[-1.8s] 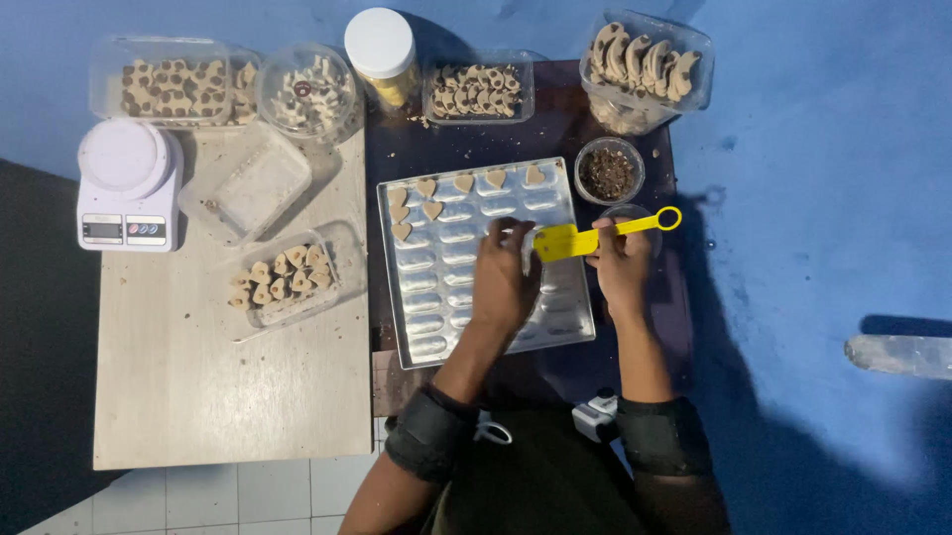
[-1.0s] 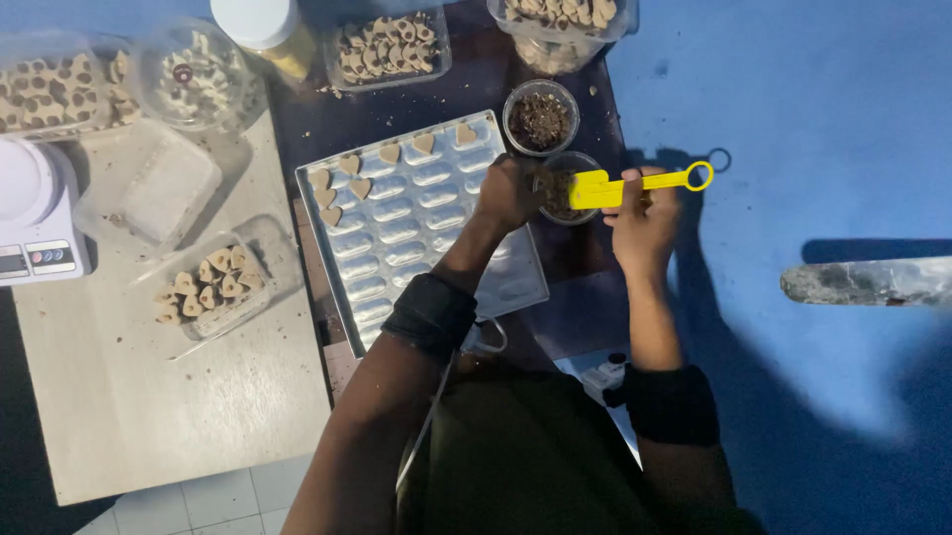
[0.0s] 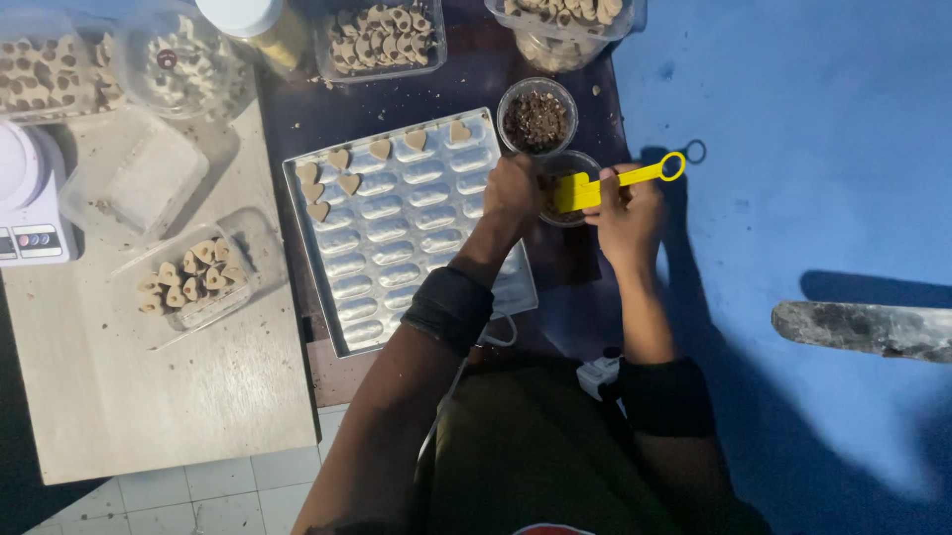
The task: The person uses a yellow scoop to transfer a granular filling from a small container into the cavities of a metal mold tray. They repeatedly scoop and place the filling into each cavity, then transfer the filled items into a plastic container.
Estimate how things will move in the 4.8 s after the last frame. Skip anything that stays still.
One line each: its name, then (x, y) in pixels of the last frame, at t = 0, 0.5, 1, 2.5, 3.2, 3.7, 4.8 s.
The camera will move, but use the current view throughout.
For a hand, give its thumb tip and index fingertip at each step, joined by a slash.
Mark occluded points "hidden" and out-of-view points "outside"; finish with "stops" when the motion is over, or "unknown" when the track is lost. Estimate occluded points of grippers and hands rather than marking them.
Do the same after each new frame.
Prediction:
yellow plastic scoop: (610, 183) (610, 180) (610, 184) (611, 187) (613, 187) (614, 188) (493, 121)
left hand: (540, 184)/(535, 174) (547, 180)/(546, 169) (538, 177)/(543, 169) (545, 175)/(533, 169) (544, 176)/(530, 170) (541, 178)/(544, 170) (444, 126)/(445, 111)
right hand: (606, 171)/(605, 174) (609, 165)/(606, 168) (604, 174)/(605, 174) (606, 175)/(608, 174) (613, 172)/(614, 173) (617, 172)/(621, 176) (485, 113)/(487, 111)

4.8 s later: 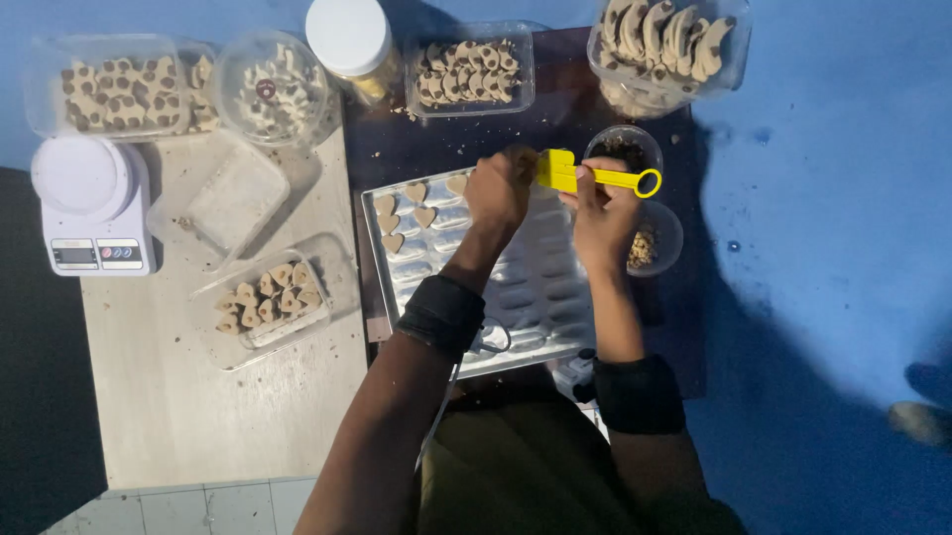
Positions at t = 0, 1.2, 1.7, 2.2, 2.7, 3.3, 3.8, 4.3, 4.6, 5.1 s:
yellow plastic scoop: (589, 175) (590, 175) (591, 179) (598, 191) (597, 193) (567, 210) (465, 227) (314, 268) (275, 292) (272, 309)
left hand: (531, 170)/(534, 155) (536, 179)/(539, 157) (522, 194)/(525, 161) (524, 198)/(525, 156) (517, 194)/(523, 174) (500, 232)/(504, 187) (404, 265)/(405, 245) (257, 323)/(239, 284) (216, 356)/(186, 312) (206, 339)/(209, 317)
right hand: (582, 168)/(582, 164) (581, 168)/(582, 164) (587, 173)/(588, 166) (593, 183)/(595, 178) (591, 184)/(596, 180) (563, 206)/(565, 200) (456, 220)/(459, 218) (302, 265)/(309, 259) (262, 288)/(274, 280) (257, 309)/(265, 302)

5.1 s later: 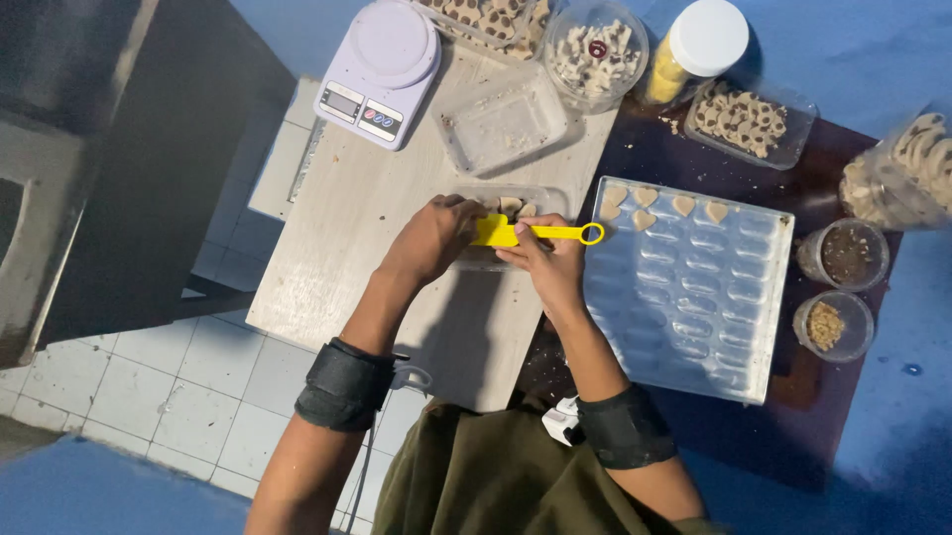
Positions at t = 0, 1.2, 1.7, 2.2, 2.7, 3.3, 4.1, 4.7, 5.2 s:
yellow plastic scoop: (530, 232) (703, 247) (890, 333) (908, 350) (897, 332) (941, 349) (789, 256) (788, 226) (790, 226)
left hand: (475, 228)/(483, 211) (618, 236)/(619, 220) (784, 303)/(791, 290) (809, 291)/(792, 291) (810, 281)/(796, 284) (851, 307)/(838, 298) (730, 236)/(726, 230) (734, 200)/(723, 203) (721, 196)/(719, 203)
right hand: (521, 225)/(522, 224) (701, 239)/(702, 235) (888, 323)/(890, 322) (910, 339)/(908, 337) (893, 322)/(894, 319) (937, 338)/(939, 337) (785, 247)/(787, 245) (785, 217)/(785, 215) (787, 217)/(787, 215)

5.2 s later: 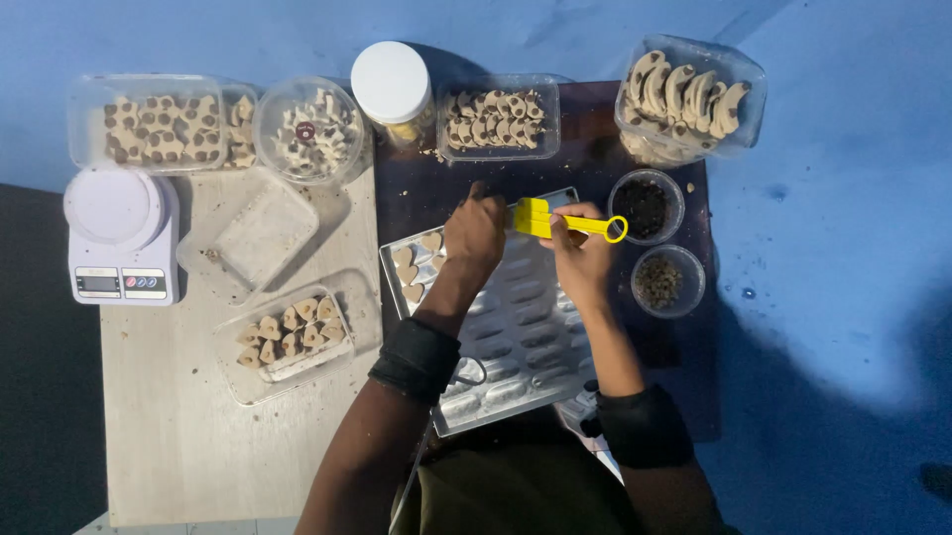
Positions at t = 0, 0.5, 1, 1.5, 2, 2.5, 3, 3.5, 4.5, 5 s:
yellow plastic scoop: (562, 223) (559, 224) (569, 231) (561, 232) (556, 234) (538, 250) (446, 282) (331, 320) (321, 329) (396, 324)
left hand: (498, 212)/(502, 217) (494, 214)/(495, 215) (499, 235)/(491, 225) (489, 237)/(492, 226) (479, 228)/(485, 206) (479, 240)/(473, 226) (379, 303)/(372, 275) (265, 371)/(242, 330) (258, 371)/(247, 331) (311, 366)/(311, 326)
right hand: (554, 217)/(557, 212) (550, 218)/(554, 213) (561, 226)/(565, 223) (555, 226)/(561, 221) (551, 228)/(556, 222) (533, 245)/(535, 238) (439, 278)/(439, 270) (324, 321)/(326, 312) (312, 332)/(320, 321) (390, 325)/(394, 312)

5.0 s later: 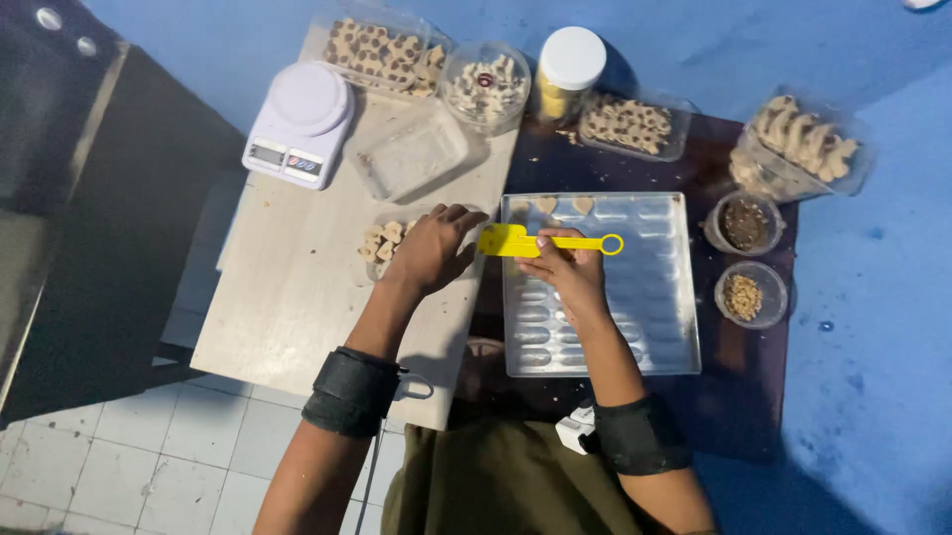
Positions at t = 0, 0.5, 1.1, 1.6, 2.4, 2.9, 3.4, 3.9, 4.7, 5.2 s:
yellow plastic scoop: (544, 242) (703, 297) (827, 336) (824, 325) (836, 320) (788, 284) (686, 227) (656, 200) (664, 207) (657, 215)
left hand: (469, 254)/(485, 217) (624, 287)/(644, 260) (746, 317)/(764, 294) (761, 321)/(750, 296) (759, 313)/(763, 297) (725, 273)/(724, 263) (634, 225)/(629, 220) (601, 203)/(602, 202) (599, 199)/(598, 202) (591, 221)/(588, 206)
right hand: (543, 239)/(542, 234) (707, 292)/(701, 286) (826, 327)/(824, 323) (820, 318)/(819, 313) (835, 313)/(832, 309) (782, 277)/(782, 274) (680, 220)/(679, 219) (650, 194)/(647, 194) (657, 201)/(656, 201) (653, 209)/(653, 209)

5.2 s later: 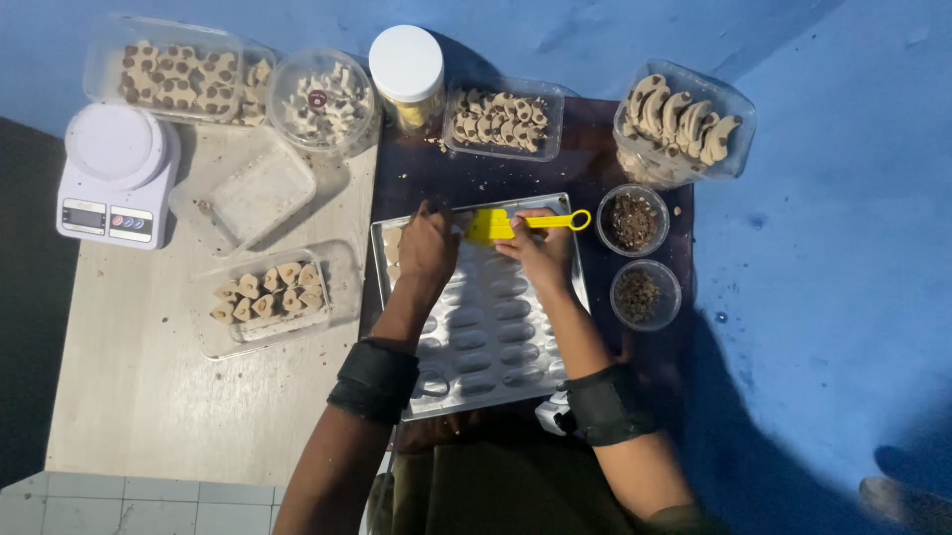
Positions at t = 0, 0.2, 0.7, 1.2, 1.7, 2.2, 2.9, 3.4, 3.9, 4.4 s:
yellow plastic scoop: (522, 223) (518, 224) (507, 236) (386, 265) (303, 277) (300, 273) (299, 270) (305, 265) (304, 267) (426, 273)
left hand: (455, 237)/(448, 220) (450, 228)/(461, 219) (445, 241)/(445, 224) (317, 301)/(318, 271) (212, 313)/(208, 277) (237, 291)/(236, 271) (226, 297)/(235, 278) (222, 301)/(232, 276) (235, 299)/(229, 295) (343, 285)/(339, 275)
right hand: (515, 218)/(519, 215) (514, 220)/(514, 216) (502, 228)/(500, 226) (376, 260)/(379, 255) (293, 274)/(296, 267) (286, 272)/(295, 264) (289, 266)/(296, 261) (296, 261)/(304, 257) (291, 265)/(297, 262) (417, 269)/(419, 263)

